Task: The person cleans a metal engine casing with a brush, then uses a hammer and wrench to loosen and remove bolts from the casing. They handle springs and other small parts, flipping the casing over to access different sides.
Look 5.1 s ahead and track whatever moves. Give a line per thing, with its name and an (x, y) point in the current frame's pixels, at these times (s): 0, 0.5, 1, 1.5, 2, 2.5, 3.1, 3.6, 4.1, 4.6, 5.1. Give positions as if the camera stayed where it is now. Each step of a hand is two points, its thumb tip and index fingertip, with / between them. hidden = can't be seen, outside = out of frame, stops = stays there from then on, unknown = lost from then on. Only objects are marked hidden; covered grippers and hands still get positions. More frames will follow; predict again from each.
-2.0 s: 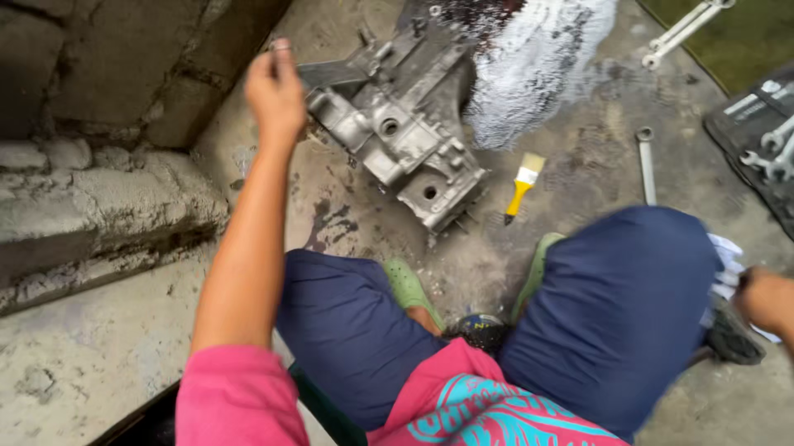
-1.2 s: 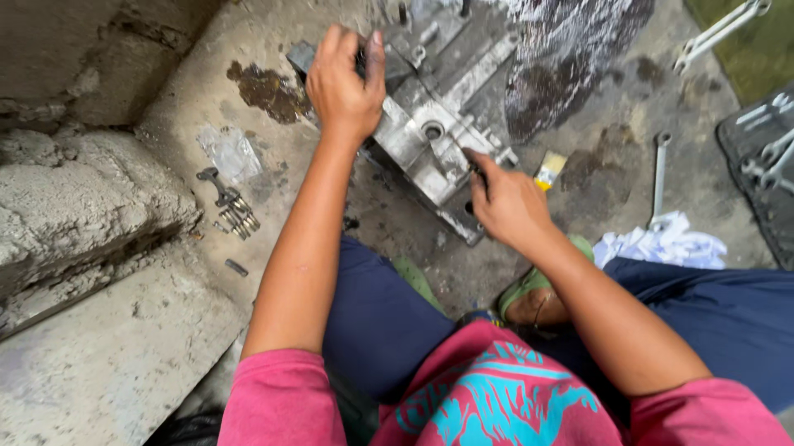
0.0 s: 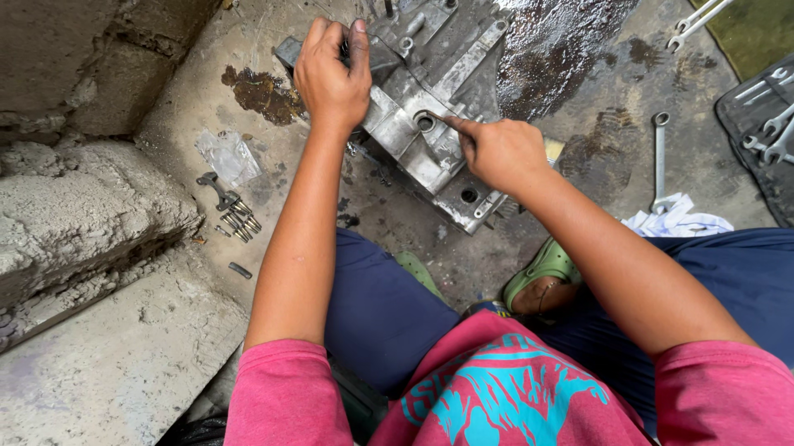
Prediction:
metal engine casing: (424, 105) (455, 29) outside outside outside outside outside outside outside outside outside
yellow paintbrush: (552, 152) (552, 152) (552, 152) (552, 152) (552, 152) (552, 152) (552, 152) (609, 24) outside outside outside
screwdriver: (449, 123) (511, 52) (473, 45) (471, 4) (460, 1) (545, 7) (633, 14) (673, 122) stops
left hand: (362, 23)/(344, 51) outside outside outside outside outside outside outside outside outside outside
right hand: (463, 137)/(446, 120) (521, 22)/outside outside outside outside outside outside (604, 38)/(631, 35) outside outside outside

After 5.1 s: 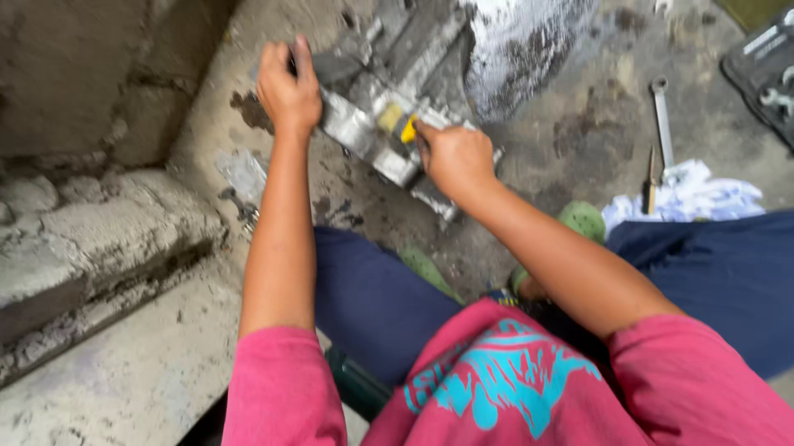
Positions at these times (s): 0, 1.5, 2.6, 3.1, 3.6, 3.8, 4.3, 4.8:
metal engine casing: (395, 99) (396, 113) (391, 120) (385, 120) (380, 121) (382, 123) (380, 122) (380, 113)
yellow paintbrush: (404, 125) (403, 151) (383, 159) (376, 165) (358, 154) (364, 137) (374, 156) (370, 134)
left hand: (301, 37)/(292, 63) (304, 44)/(299, 68) (308, 56)/(304, 73) unknown
right hand: (419, 139)/(415, 124) (421, 154)/(412, 138) (438, 161)/(423, 143) (430, 160)/(414, 141) (420, 148)/(395, 127) (420, 139)/(403, 120) (424, 144)/(402, 130) (420, 126)/(395, 116)

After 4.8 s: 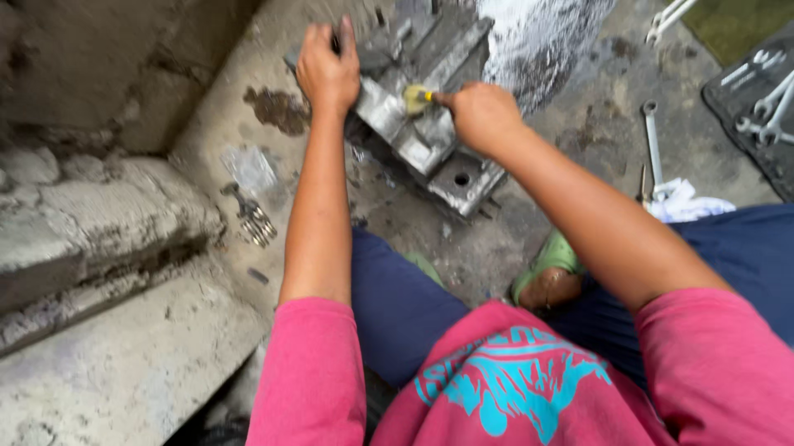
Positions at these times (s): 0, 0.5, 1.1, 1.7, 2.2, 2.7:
metal engine casing: (416, 99) (437, 92) (438, 119) stops
yellow paintbrush: (426, 97) (593, 94) outside hidden hidden hidden
small coil spring: hidden hidden hidden (369, 281) (337, 309) (323, 321)
left hand: (348, 12)/(338, 42) outside/(350, 21) (499, 80)/(518, 107) (345, 246)/(374, 237) (309, 304)/(324, 301) (333, 301)/(327, 303)
right hand: (461, 108)/(435, 98) (600, 100)/(611, 68) outside outside outside outside

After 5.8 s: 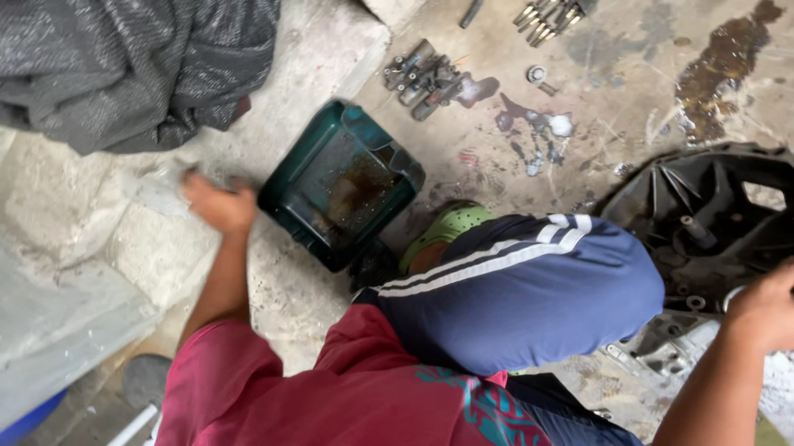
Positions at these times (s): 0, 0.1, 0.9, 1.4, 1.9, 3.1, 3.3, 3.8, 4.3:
metal engine casing: (707, 248) (708, 255) (697, 285) (699, 286) (698, 284) (698, 285) (696, 286) (700, 283) (698, 275)
green plastic tub: (340, 186) (346, 185) (377, 159) stops
small coil spring: (547, 89) (547, 89) (547, 89) (547, 89) (547, 89) (590, 53) (593, 54) (615, 59) (615, 59)
round metal plug bolt: (536, 74) (536, 74) (561, 56) (618, 41) stops
left hand: (240, 177)/(204, 165) (313, 161)/(293, 144) (554, 71)/(559, 49) unknown
right hand: (771, 276)/(786, 297) (774, 277)/(787, 304) (728, 317)/outside (730, 321)/outside (730, 317)/outside (744, 325)/(767, 340) (737, 326)/(772, 350) (740, 321)/(785, 347) (780, 296)/(765, 323)

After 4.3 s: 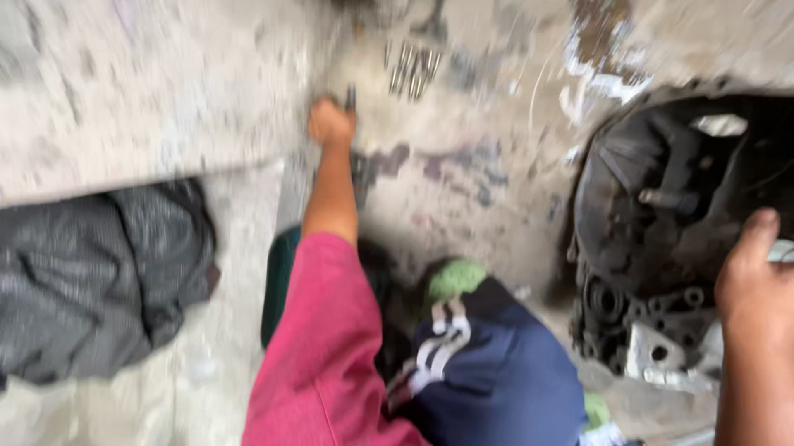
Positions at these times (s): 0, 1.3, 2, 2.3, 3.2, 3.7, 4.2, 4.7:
metal engine casing: (689, 223) (726, 232) (737, 230) (733, 243) (775, 284) outside outside outside
small coil spring: (469, 79) (469, 79) (465, 86) (472, 85) (493, 84) (493, 84) (493, 84) hidden
left hand: (348, 96)/(334, 94) (477, 93)/(466, 93) (475, 87)/(454, 87) (498, 70)/(479, 68) outside outside unknown
right hand: (759, 223)/(776, 253) (766, 267)/outside (777, 251)/outside (777, 219)/outside (765, 355)/(766, 353) (621, 274)/(663, 270) (624, 299)/(635, 281) outside

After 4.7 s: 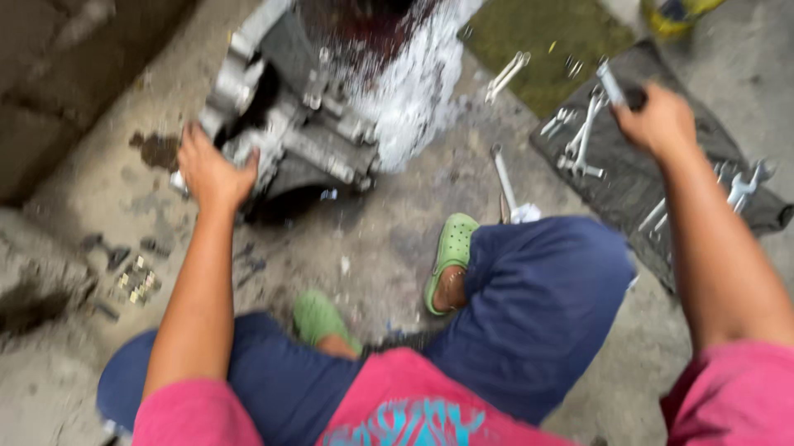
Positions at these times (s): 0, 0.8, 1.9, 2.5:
medium combination wrench: (509, 78) (518, 84) (492, 169) (480, 175)
small combination wrench: (504, 72) (513, 75) (467, 189) (463, 188)
left hand: (256, 154)/(193, 123) (220, 85)/(205, 100) (216, 80)/(203, 86) (209, 78)/(199, 84)
right hand: (603, 109)/(622, 97) (498, 79)/(516, 91) (487, 163)/(488, 159) (464, 187)/(471, 180)

